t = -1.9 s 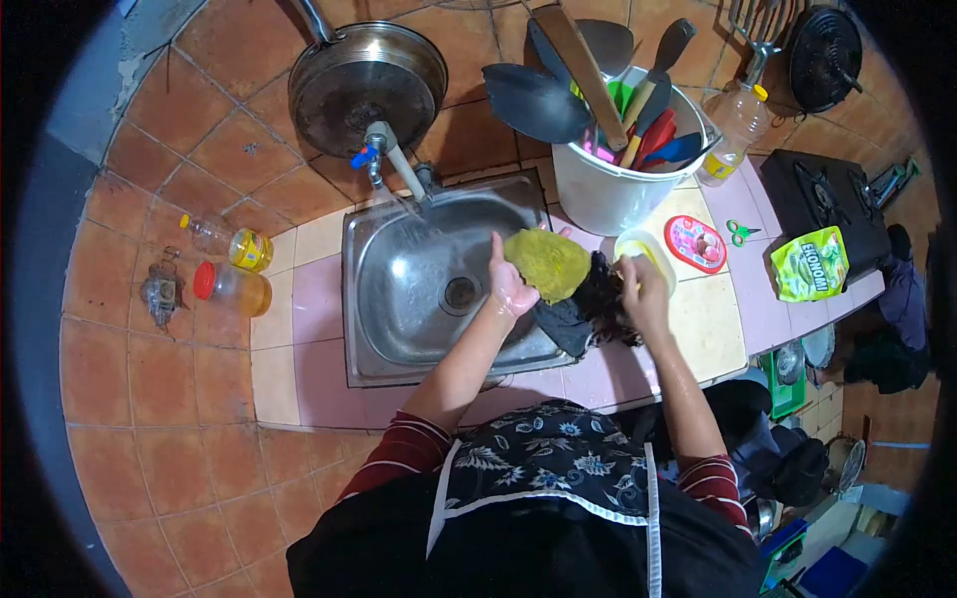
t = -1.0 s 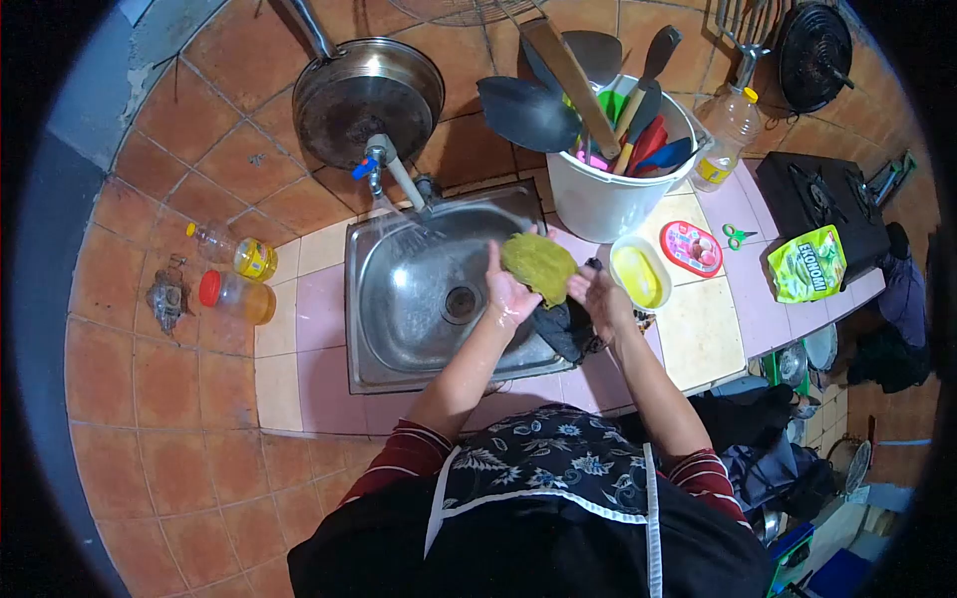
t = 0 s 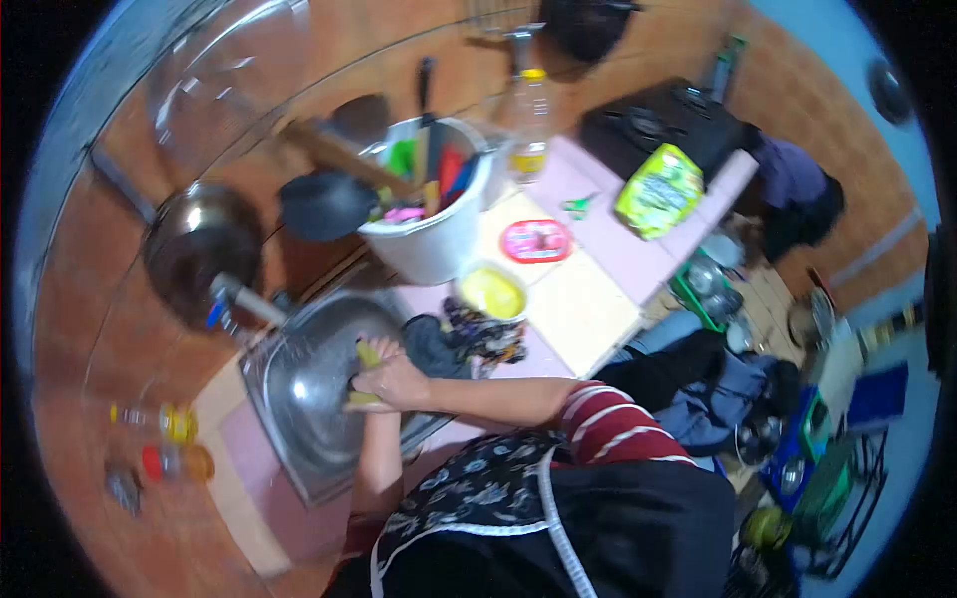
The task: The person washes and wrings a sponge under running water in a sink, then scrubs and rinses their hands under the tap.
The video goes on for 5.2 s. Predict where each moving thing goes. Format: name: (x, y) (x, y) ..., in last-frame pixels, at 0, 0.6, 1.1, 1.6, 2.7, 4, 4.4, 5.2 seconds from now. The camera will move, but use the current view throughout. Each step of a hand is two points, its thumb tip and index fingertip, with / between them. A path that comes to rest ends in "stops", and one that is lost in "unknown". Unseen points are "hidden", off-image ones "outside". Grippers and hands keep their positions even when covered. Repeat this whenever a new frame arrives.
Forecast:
olive-green sponge cloth: (365, 374) (351, 357) (285, 364) (302, 369) (379, 371) (317, 401) (341, 402) (342, 373)
left hand: (380, 346)/(384, 340) (357, 337)/(369, 324) (255, 363)/(268, 338) (325, 347)/(333, 325) (351, 376)/(360, 362) (328, 384)/(343, 379) (323, 379)/(340, 369) (312, 389)/(320, 380)
right hand: (366, 378)/(375, 367) (346, 333)/(355, 333) (269, 338)/(278, 334) (304, 374)/(305, 370) (339, 331)/(351, 345) (291, 420)/(299, 413) (307, 377)/(310, 379) (347, 323)/(344, 332)

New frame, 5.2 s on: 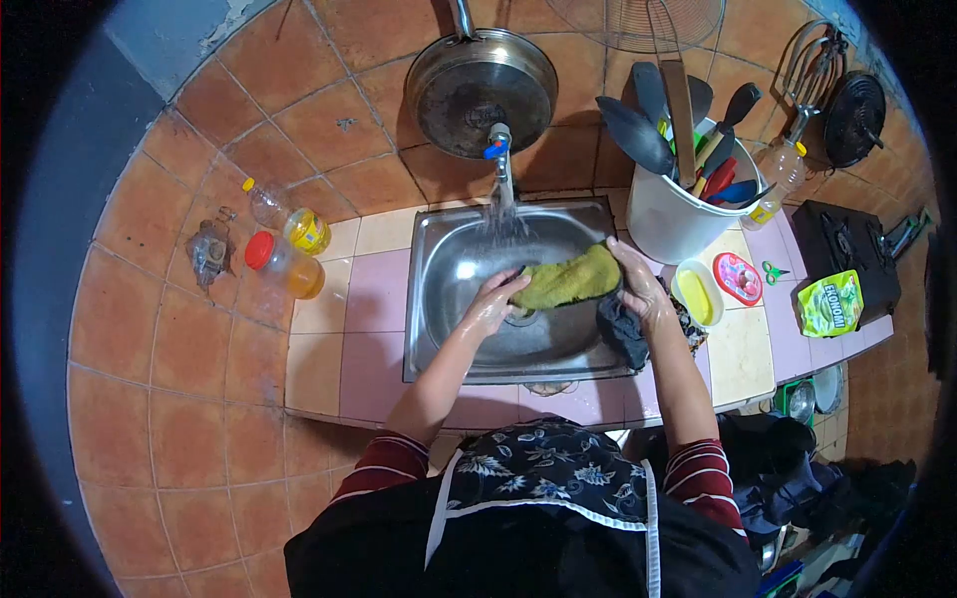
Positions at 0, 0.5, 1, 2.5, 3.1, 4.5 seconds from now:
olive-green sponge cloth: (568, 280) (571, 266) (559, 258) (533, 293) (504, 257) (512, 245)
left hand: (525, 276)/(528, 274) (548, 250)/(566, 247) (564, 248)/(563, 243) (515, 265)/(532, 272) (487, 217)/(510, 221) (510, 228)/(522, 230)
right hand: (614, 241)/(600, 247) (567, 270)/(579, 241) (554, 271)/(554, 256) (505, 249)/(512, 269) (483, 201)/(487, 211) (493, 207)/(490, 209)

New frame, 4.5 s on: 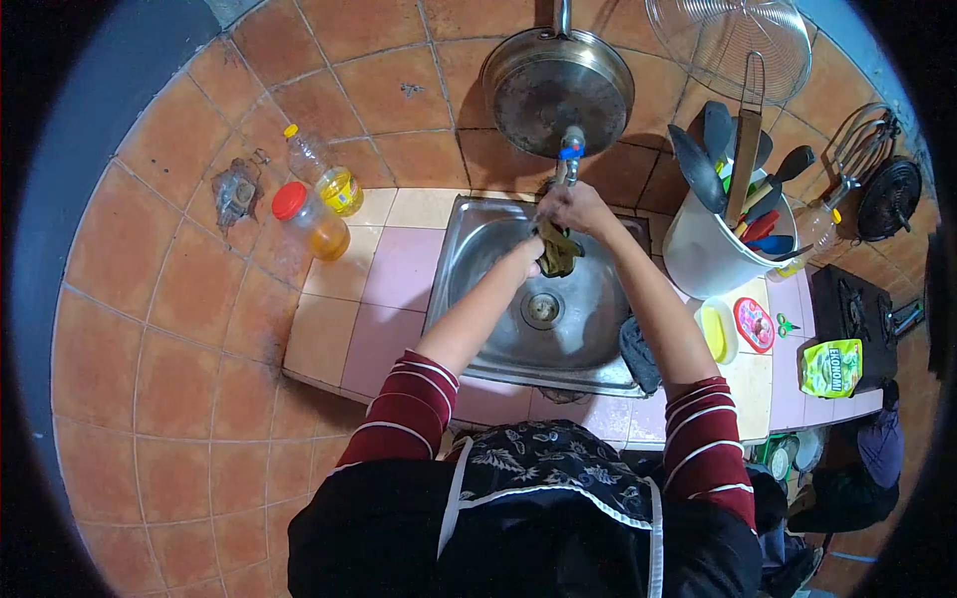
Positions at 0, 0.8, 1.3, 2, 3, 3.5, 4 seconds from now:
olive-green sponge cloth: (556, 248) (549, 271) (528, 232) (568, 240) (548, 249) (541, 249) (544, 229)
left hand: (555, 230)/(565, 235) (554, 224)/(555, 216) (499, 205)/(515, 217) (555, 225)/(548, 212) (550, 215)/(540, 205) (543, 244)/(528, 233) (537, 232)/(546, 229)
right hand: (549, 207)/(544, 208) (547, 213)/(546, 205) (544, 244)/(545, 231) (580, 205)/(548, 209) (551, 194)/(535, 207) (536, 230)/(549, 236) (561, 216)/(555, 198)

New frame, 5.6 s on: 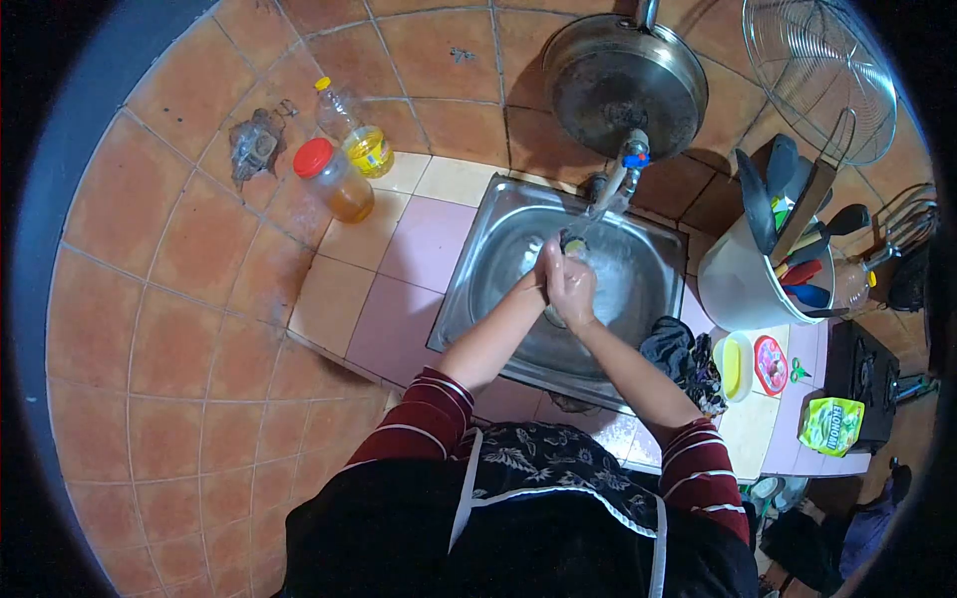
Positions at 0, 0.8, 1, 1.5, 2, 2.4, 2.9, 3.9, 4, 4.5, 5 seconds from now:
olive-green sponge cloth: (571, 251) (576, 267) (596, 265) (581, 262) (612, 273) (579, 282) (565, 249) (561, 229) (570, 236) (571, 262) (564, 264)
left hand: (570, 239)/(578, 256) (576, 236)/(591, 249) (591, 241)/(607, 253) (555, 229)/(544, 226) (568, 239)/(579, 253) (582, 243)/(597, 251) (567, 232)/(581, 235) (567, 223)/(580, 232) (545, 226)/(559, 234) (567, 233)/(582, 240) (567, 223)/(577, 227)
right hand: (562, 241)/(560, 260) (597, 220)/(592, 234) (617, 206)/(611, 219) (610, 247)/(610, 239) (574, 245)/(576, 253) (585, 235)/(589, 238) (568, 244)/(563, 245) (563, 238)/(584, 229) (542, 260)/(555, 253) (585, 219)/(597, 225) (561, 271)/(570, 255)

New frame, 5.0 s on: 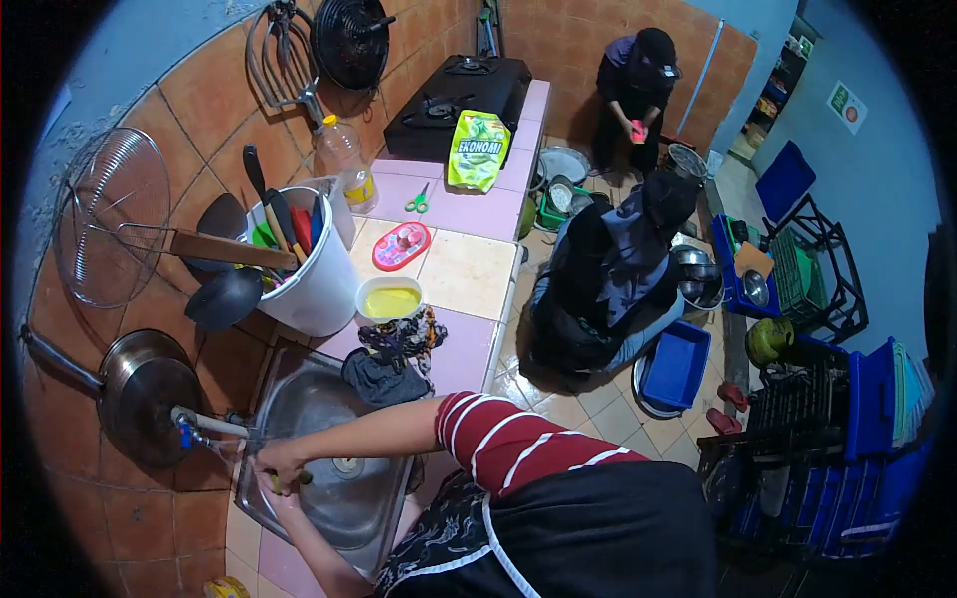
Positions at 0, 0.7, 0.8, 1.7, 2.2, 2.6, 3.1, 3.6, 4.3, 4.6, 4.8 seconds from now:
olive-green sponge cloth: (287, 478) (287, 465) (282, 474) (294, 459) (280, 473) (283, 470) (292, 473) (291, 477) (299, 477) (267, 473) (283, 470)
left hand: (257, 467)/(263, 456) (279, 459)/(290, 448) (285, 459)/(294, 452) (289, 450)/(300, 447) (271, 474)/(272, 461) (256, 474)/(250, 467) (252, 483)/(253, 473) (248, 481)/(245, 470) (266, 464)/(279, 448) (264, 466)/(272, 453) (260, 464)/(266, 449)
right hand: (286, 490)/(273, 480) (276, 472)/(260, 474) (254, 475)/(249, 481) (243, 453)/(251, 457) (246, 468)/(248, 474) (266, 456)/(266, 448) (267, 463)/(279, 456) (257, 471)/(248, 458) (260, 483)/(269, 474) (258, 496)/(269, 489) (242, 454)/(256, 449)

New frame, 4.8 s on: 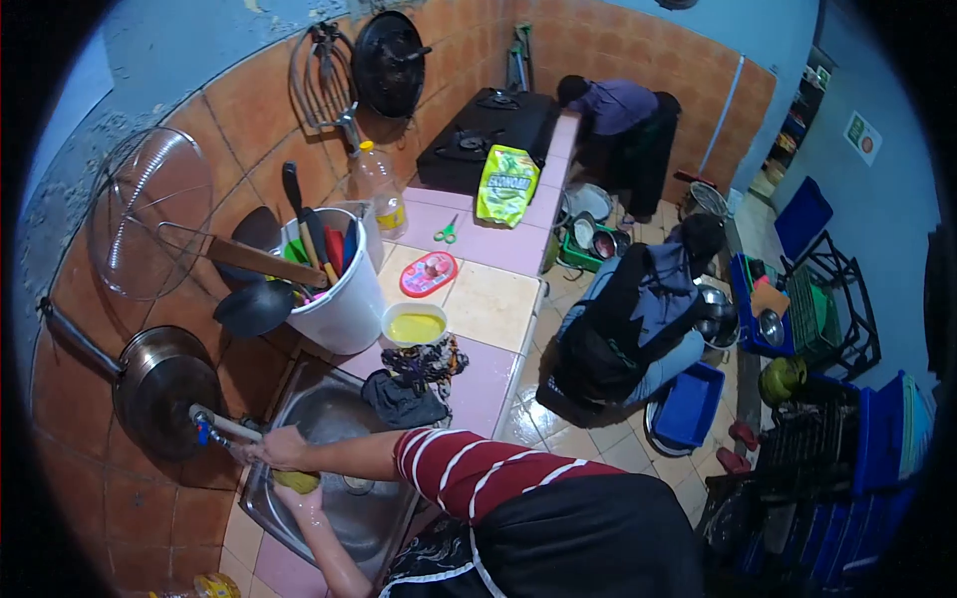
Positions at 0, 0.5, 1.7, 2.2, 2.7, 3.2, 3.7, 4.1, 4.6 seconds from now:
olive-green sponge cloth: (295, 478) (269, 481) (287, 480) (291, 466) (294, 475) (288, 479) (293, 475) (290, 474) (286, 452)
left hand: (272, 470)/(280, 457) (270, 476)/(272, 462) (290, 465)/(294, 464) (300, 451)/(293, 446) (277, 462)/(298, 462) (264, 460)/(268, 461) (264, 460)/(273, 446) (283, 467)/(276, 463) (287, 463)/(291, 452)
right hand: (255, 458)/(270, 455) (258, 487)/(250, 469) (244, 475)/(252, 486) (237, 440)/(254, 458) (248, 457)/(255, 457) (258, 473)/(263, 482) (261, 471)/(262, 466) (267, 439)/(267, 451) (281, 432)/(289, 441)

